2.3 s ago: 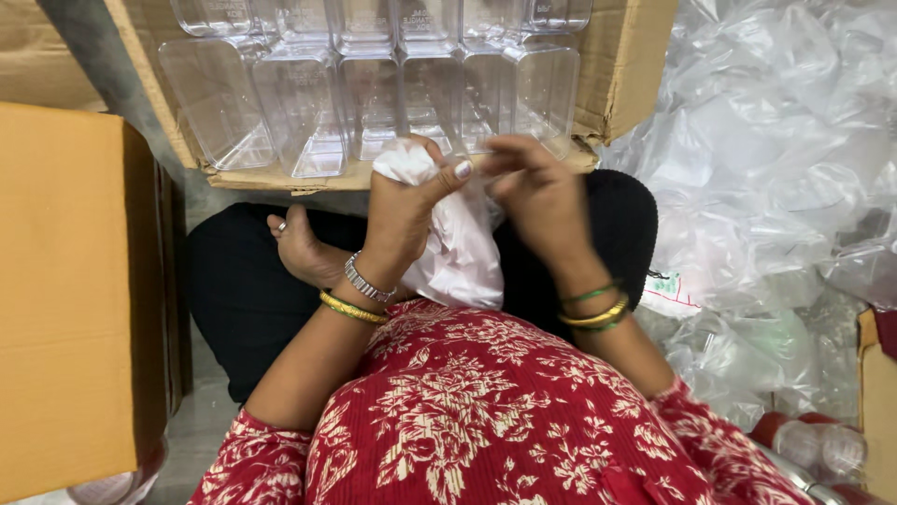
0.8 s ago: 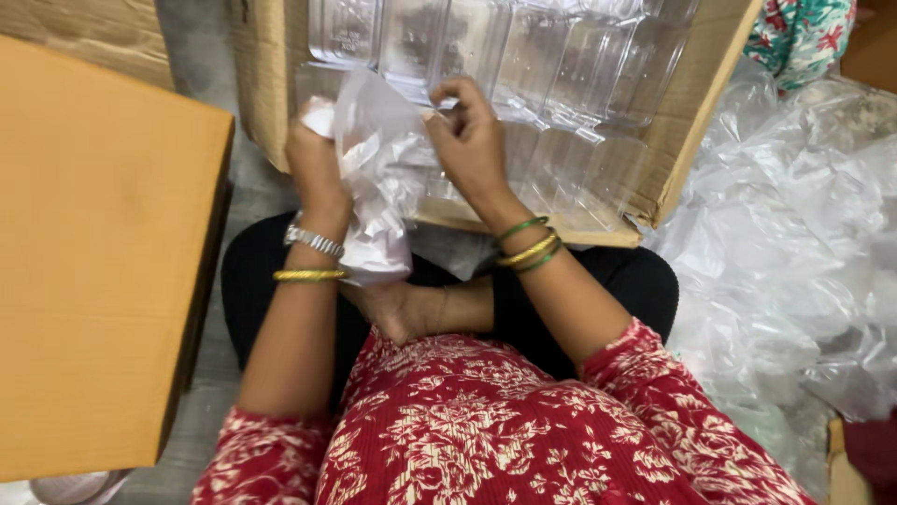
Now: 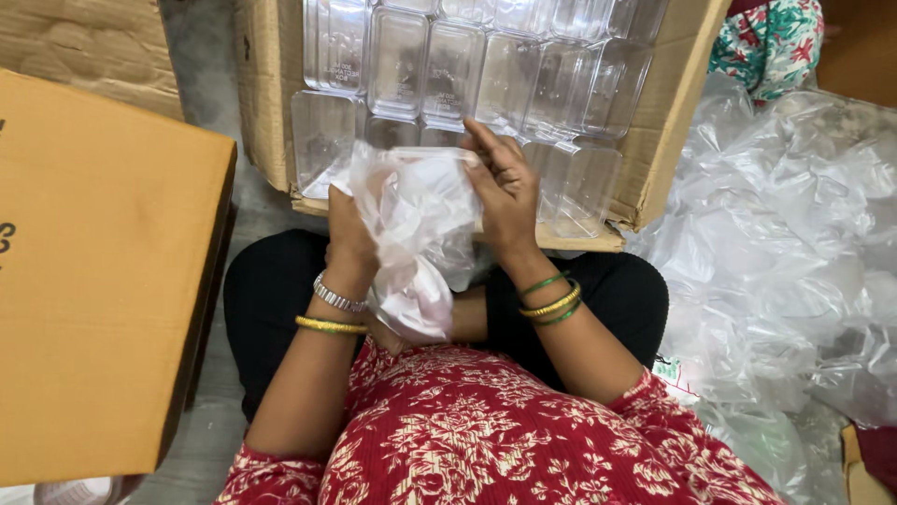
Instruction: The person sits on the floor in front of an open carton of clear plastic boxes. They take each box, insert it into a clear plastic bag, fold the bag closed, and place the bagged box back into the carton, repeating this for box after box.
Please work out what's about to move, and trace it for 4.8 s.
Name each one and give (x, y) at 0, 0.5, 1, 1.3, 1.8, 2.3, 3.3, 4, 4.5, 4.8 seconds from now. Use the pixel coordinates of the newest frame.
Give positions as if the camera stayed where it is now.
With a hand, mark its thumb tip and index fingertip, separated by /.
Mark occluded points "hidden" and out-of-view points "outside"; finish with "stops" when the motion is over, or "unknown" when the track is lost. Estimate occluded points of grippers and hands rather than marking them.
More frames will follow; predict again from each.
bunch of white plastic bags: (406, 288) (437, 312) (481, 294) (473, 294) (468, 302) (477, 302) (492, 280) (457, 308) (459, 319) (448, 300)
clear plastic bag: (418, 203) (486, 264) (736, 252) (701, 256) (701, 256) (701, 256) hidden hidden hidden hidden
clear plastic box: (428, 194) (489, 264) (723, 247) (699, 254) (699, 254) (699, 254) hidden hidden hidden hidden
clear plastic bag: hidden hidden hidden hidden (508, 274) (516, 279) (530, 186) (495, 240) (568, 299) (694, 277)
clear plastic box: hidden hidden hidden hidden hidden hidden (579, 190) (514, 241) (578, 310) (686, 282)
left hand: (393, 174)/(399, 173) (447, 214)/(451, 221) (498, 254)/(500, 224) (497, 244)/(483, 235) (482, 237)/(466, 220) (492, 227)/(488, 228) (506, 182)/(505, 184) (459, 207)/(465, 201) (498, 243)/(490, 245) (482, 232)/(477, 223)
right hand: (467, 162)/(465, 122) (519, 233)/(507, 219) (818, 290)/(810, 277) (806, 245)/(853, 252) (530, 230)/(533, 226) (536, 239)/(528, 249) (581, 189)/(575, 153) (539, 224)/(522, 196) (564, 251)/(550, 250) (760, 272)/(745, 270)

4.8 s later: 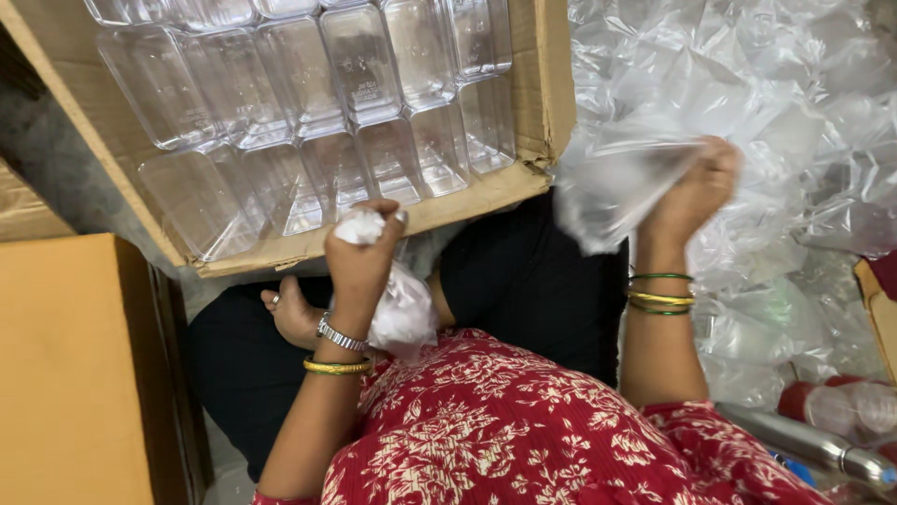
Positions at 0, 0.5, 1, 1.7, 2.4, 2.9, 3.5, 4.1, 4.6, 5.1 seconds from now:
bunch of white plastic bags: (395, 297) (380, 275) (377, 278) (291, 292) (270, 306) (271, 288) (390, 249) (394, 273) (396, 301) (389, 303)
clear plastic bag: (624, 185) (635, 127) stops
clear plastic box: (610, 196) (636, 126) stops
clear plastic box: (203, 205) (203, 205) (203, 205) (203, 205) (198, 186) (205, 181) (222, 185) stops
left hand: (403, 217)/(396, 209) (384, 196)/(376, 191) (378, 201)/(368, 194) (250, 211)/(206, 201) (267, 216)/(202, 175) (264, 196)/(150, 173) (378, 206)/(343, 171) (374, 225)/(339, 174) (396, 231)/(388, 225) (395, 232)/(384, 224)
right hand: (708, 147)/(694, 150) (579, 183)/(636, 138) (606, 152)/(662, 116) (591, 155)/(621, 129) (436, 192)/(432, 171) (438, 189)/(433, 171) (431, 186)/(434, 173) (397, 220)/(390, 206) (405, 228)/(395, 213) (427, 218)/(417, 199)

